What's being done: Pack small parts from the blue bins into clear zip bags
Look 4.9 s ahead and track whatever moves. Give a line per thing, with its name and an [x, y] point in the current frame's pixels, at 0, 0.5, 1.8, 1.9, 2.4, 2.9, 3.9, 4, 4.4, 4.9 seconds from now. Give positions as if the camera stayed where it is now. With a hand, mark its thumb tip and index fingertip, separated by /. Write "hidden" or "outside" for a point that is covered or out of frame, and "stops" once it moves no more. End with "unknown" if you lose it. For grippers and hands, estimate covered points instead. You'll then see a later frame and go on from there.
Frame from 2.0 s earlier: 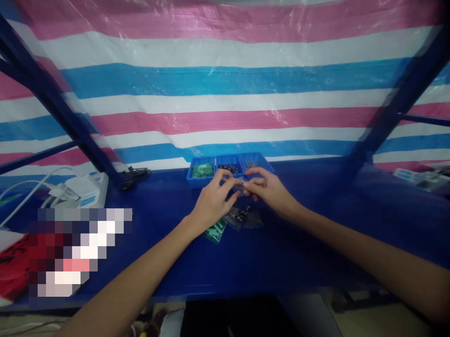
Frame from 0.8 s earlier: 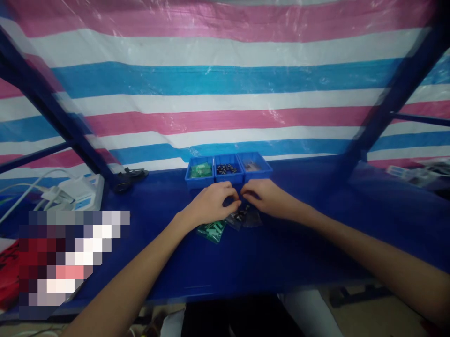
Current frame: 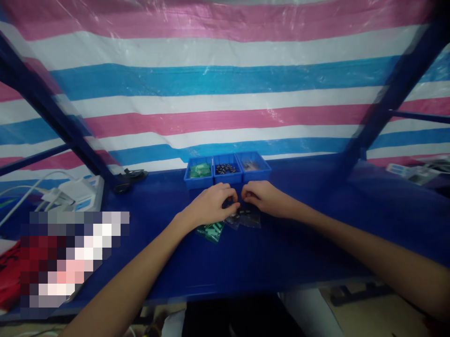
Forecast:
small black component: hidden [237, 189] [237, 184] [237, 185] [237, 186] [237, 186] [226, 171] hidden hidden hidden
left hand: [238, 206]/[236, 204] [238, 198]/[237, 195] [236, 187]/[235, 192] [237, 187]/[235, 193] [237, 191]/[238, 194] [237, 192]/[234, 194] [219, 188]/[221, 189] [219, 194]/[221, 195] [215, 217]/[215, 204] [231, 196]/[229, 198]
right hand: [248, 197]/[245, 202] [240, 191]/[237, 192] [240, 189]/[237, 187] [240, 189]/[238, 187] [239, 188]/[242, 189] [240, 188]/[243, 191] [230, 176]/[227, 176] [233, 194]/[230, 195] [230, 222]/[224, 213] [241, 208]/[241, 205]

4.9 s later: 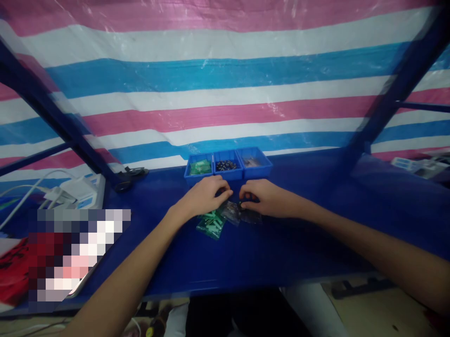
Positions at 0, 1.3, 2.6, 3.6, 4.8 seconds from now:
small black component: hidden [232, 193] [237, 182] stops
left hand: [232, 192]/[230, 194] [229, 190]/[231, 189] [236, 186]/[235, 186] [237, 186]/[232, 191] [234, 183]/[239, 179]
right hand: [242, 205]/[242, 201] [239, 194]/[236, 201] [240, 182]/[238, 188] [240, 183]/[235, 183] [237, 187]/[237, 190]

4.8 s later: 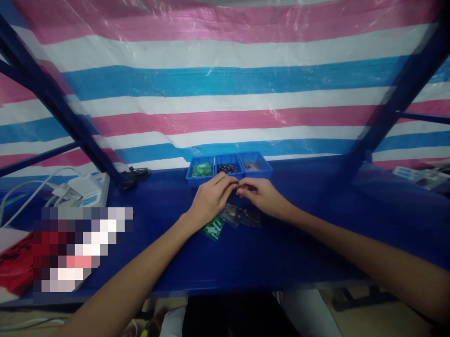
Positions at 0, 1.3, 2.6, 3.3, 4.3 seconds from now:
clear zip bag of tiny brownish parts: hidden [227, 209] [228, 189] [237, 188] [237, 182]
left hand: [234, 186]/[239, 182] [225, 194]/[227, 193] [226, 181]/[230, 183] [235, 188]/[235, 191] [234, 193]/[236, 178]
right hand: [237, 190]/[237, 193] [234, 208]/[231, 204] [238, 196]/[234, 186] [241, 188]/[240, 190] [240, 188]/[242, 191]

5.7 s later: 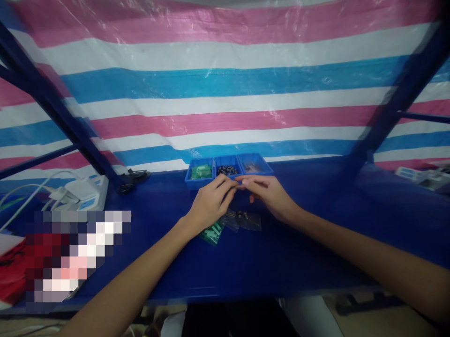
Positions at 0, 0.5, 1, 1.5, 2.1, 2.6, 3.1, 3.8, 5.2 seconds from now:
clear zip bag of tiny brownish parts: [239, 182] [245, 164] [253, 168] stops
zip bag of green parts: [211, 218] [211, 218] [211, 218] [213, 206] [226, 193] [237, 178] [239, 184] [236, 181] [204, 171]
left hand: [235, 191]/[241, 187] [230, 186]/[233, 180] [223, 197]/[227, 195] [218, 215]/[217, 201] [227, 181]/[226, 179] [236, 187]/[232, 170] [240, 197]/[238, 171] [229, 188]/[232, 167] [202, 177]/[205, 172]
right hand: [243, 183]/[244, 193] [251, 171]/[247, 170] [239, 202]/[236, 201] [233, 230]/[226, 226] [240, 198]/[232, 187] [243, 187]/[251, 194] [240, 196]/[248, 202] [244, 186]/[240, 178] [240, 199]/[236, 203]

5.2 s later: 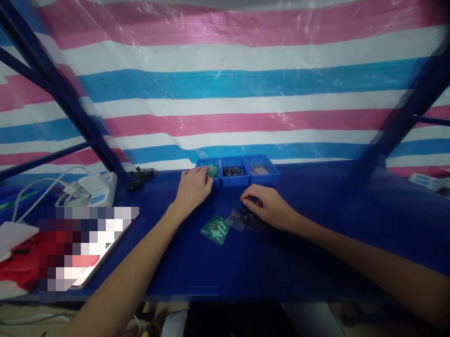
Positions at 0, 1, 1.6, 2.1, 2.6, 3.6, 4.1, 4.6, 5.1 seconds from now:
small black component: hidden [242, 209] [242, 194] [243, 192] [244, 191] [244, 191] [239, 169] hidden hidden
left hand: [208, 177]/[211, 172] [233, 191]/[236, 190] [243, 201]/[240, 200] [244, 198]/[239, 199] [241, 194]/[245, 192] [245, 193]/[244, 200] [231, 195]/[233, 195] [238, 226]/[236, 211] [235, 220]/[234, 209]
right hand: [246, 200]/[242, 203] [245, 211]/[243, 212] [247, 194]/[244, 194] [246, 195]/[242, 194] [244, 196]/[244, 200] [247, 195]/[246, 195] [242, 171]/[239, 170] [248, 221]/[242, 217] [249, 220]/[243, 222]

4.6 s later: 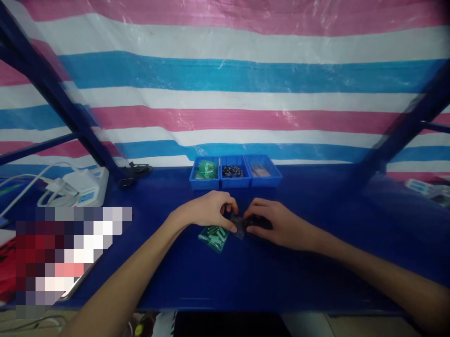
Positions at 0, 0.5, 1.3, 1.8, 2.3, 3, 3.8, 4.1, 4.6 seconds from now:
clear zip bag of tiny brownish parts: [238, 225] [235, 220] [244, 204] [249, 193] [252, 195] [249, 197] [249, 197] [249, 195] [251, 193]
left hand: [238, 232]/[236, 215] [235, 225]/[234, 213] [245, 195]/[247, 199] [239, 199]/[245, 183] [248, 201]/[250, 196] [245, 192]/[246, 195] [247, 197]/[246, 199] [247, 198]/[246, 192] [247, 200]/[248, 198]
right hand: [249, 227]/[243, 222] [250, 226]/[244, 228] [255, 204]/[248, 198] [257, 197]/[258, 202] [255, 195]/[254, 199] [256, 196]/[254, 199] [254, 198]/[252, 200] [253, 198]/[254, 203] [253, 197]/[251, 193]

